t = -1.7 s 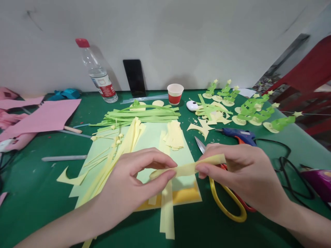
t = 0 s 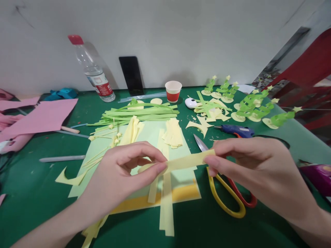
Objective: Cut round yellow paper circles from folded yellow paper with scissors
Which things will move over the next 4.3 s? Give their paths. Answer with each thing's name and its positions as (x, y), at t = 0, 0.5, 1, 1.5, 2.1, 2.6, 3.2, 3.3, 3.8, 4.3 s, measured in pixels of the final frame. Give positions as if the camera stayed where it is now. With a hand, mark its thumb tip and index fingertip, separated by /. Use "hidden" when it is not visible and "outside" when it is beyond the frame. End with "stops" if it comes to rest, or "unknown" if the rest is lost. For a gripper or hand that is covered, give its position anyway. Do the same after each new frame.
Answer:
yellow paper strip: (184, 162) (182, 180) (180, 166) (182, 171) (197, 185) (197, 186) (183, 173) (184, 175) (179, 173) (181, 174)
left hand: (163, 165)/(166, 173) (169, 178)/(173, 186) (164, 162)/(162, 167) (168, 162)/(167, 173) (169, 159)/(160, 176) (171, 162)/(162, 177) (175, 169)/(182, 178) (175, 170)/(185, 179) (172, 172)/(176, 178) (167, 169)/(171, 174)
right hand: (201, 159)/(209, 175) (188, 180)/(188, 183) (196, 162)/(209, 188) (195, 175)/(199, 186) (177, 174)/(181, 200) (177, 174)/(181, 199) (175, 179)/(176, 190) (176, 183)/(178, 191) (185, 175)/(179, 192) (178, 173)/(176, 175)

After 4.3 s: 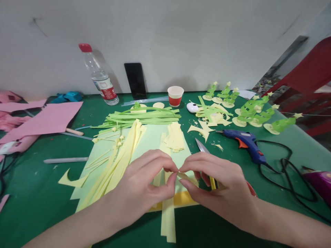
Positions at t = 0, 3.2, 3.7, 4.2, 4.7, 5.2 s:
scissors with yellow and red handles: (217, 179) hidden (215, 181) (221, 168) (223, 168) (218, 173)
yellow paper strip: (184, 177) (162, 158) (165, 154) (174, 136) hidden hidden
left hand: (171, 172)/(175, 177) (167, 158)/(159, 173) (167, 159)/(156, 175) (178, 131)/(177, 139) (168, 139)/(161, 147) (161, 161)/(154, 167)

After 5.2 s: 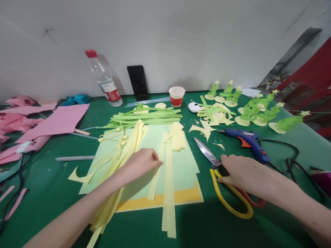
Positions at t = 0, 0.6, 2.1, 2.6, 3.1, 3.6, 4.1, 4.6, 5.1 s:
scissors with yellow and red handles: (219, 172) (219, 170) (210, 169) stops
yellow paper strip: (156, 175) (156, 168) (175, 165) (175, 165) (176, 169) (173, 152) (174, 169) (187, 178) (189, 181)
left hand: (162, 160)/(155, 165) (162, 176)/(165, 150) (170, 174)/(174, 181) (171, 174)/(174, 182) (173, 168)/(171, 184) (160, 156)/(159, 159) (171, 164)/(173, 172) (164, 165)/(158, 179) (166, 165)/(150, 183)
right hand: (223, 174)/(225, 172) (211, 173)/(213, 163) (186, 160)/(197, 178) (186, 159)/(195, 175) (185, 165)/(189, 180) (195, 150)/(200, 160) (178, 173)/(188, 197) (177, 175)/(184, 201) (177, 178)/(185, 206)

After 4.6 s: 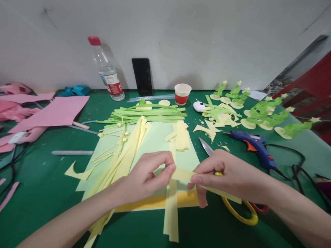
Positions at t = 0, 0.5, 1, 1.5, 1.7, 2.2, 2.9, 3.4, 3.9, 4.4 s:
yellow paper strip: (203, 183) (206, 187) (197, 196) (197, 170) (184, 166) (185, 173) (189, 177) (178, 183) (185, 174) (184, 158)
left hand: (172, 166)/(166, 181) (176, 166)/(158, 185) (189, 180)/(171, 200) (177, 160)/(179, 156) (173, 161)/(175, 168) (183, 176)/(187, 176) (178, 169)/(183, 166) (172, 169)/(176, 179) (168, 160)/(174, 166) (185, 165)/(189, 185)
right hand: (187, 178)/(194, 207) (186, 181)/(195, 212) (181, 185)/(182, 216) (185, 166)/(186, 196) (180, 171)/(178, 180) (192, 170)/(193, 181) (197, 166)/(197, 177) (204, 164)/(202, 174) (201, 163)/(202, 175) (200, 143)/(199, 152)

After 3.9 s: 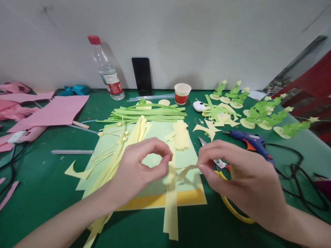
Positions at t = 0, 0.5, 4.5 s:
yellow paper strip: (185, 172) (184, 157) hidden
yellow paper strip: (172, 189) (172, 189) (175, 180)
left hand: (168, 159)/(174, 165) (185, 163)/(188, 184) (181, 186)/(179, 160)
right hand: (201, 161)/(201, 174) (200, 142)/(199, 151) unknown

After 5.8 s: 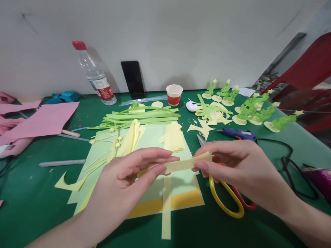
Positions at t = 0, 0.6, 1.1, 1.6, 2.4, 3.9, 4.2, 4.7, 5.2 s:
yellow paper strip: (180, 165) (183, 168) (183, 168) (184, 175) (181, 176) (190, 182) (189, 190) (208, 198) (204, 192)
left hand: (164, 165)/(174, 163) (162, 169)/(178, 162) (164, 169)/(178, 161) (160, 181)/(179, 178) (179, 178)/(185, 192) (178, 177)/(180, 205) (181, 187)/(183, 218) (175, 180)/(156, 199) (170, 165)/(163, 189)
right hand: (191, 165)/(193, 175) (194, 172)/(200, 177) (195, 176)/(203, 176) (184, 178)/(198, 181) (192, 173)/(198, 185) (197, 185)/(194, 186) (187, 199)/(190, 210) (185, 196)/(204, 230) (180, 185)/(193, 218)

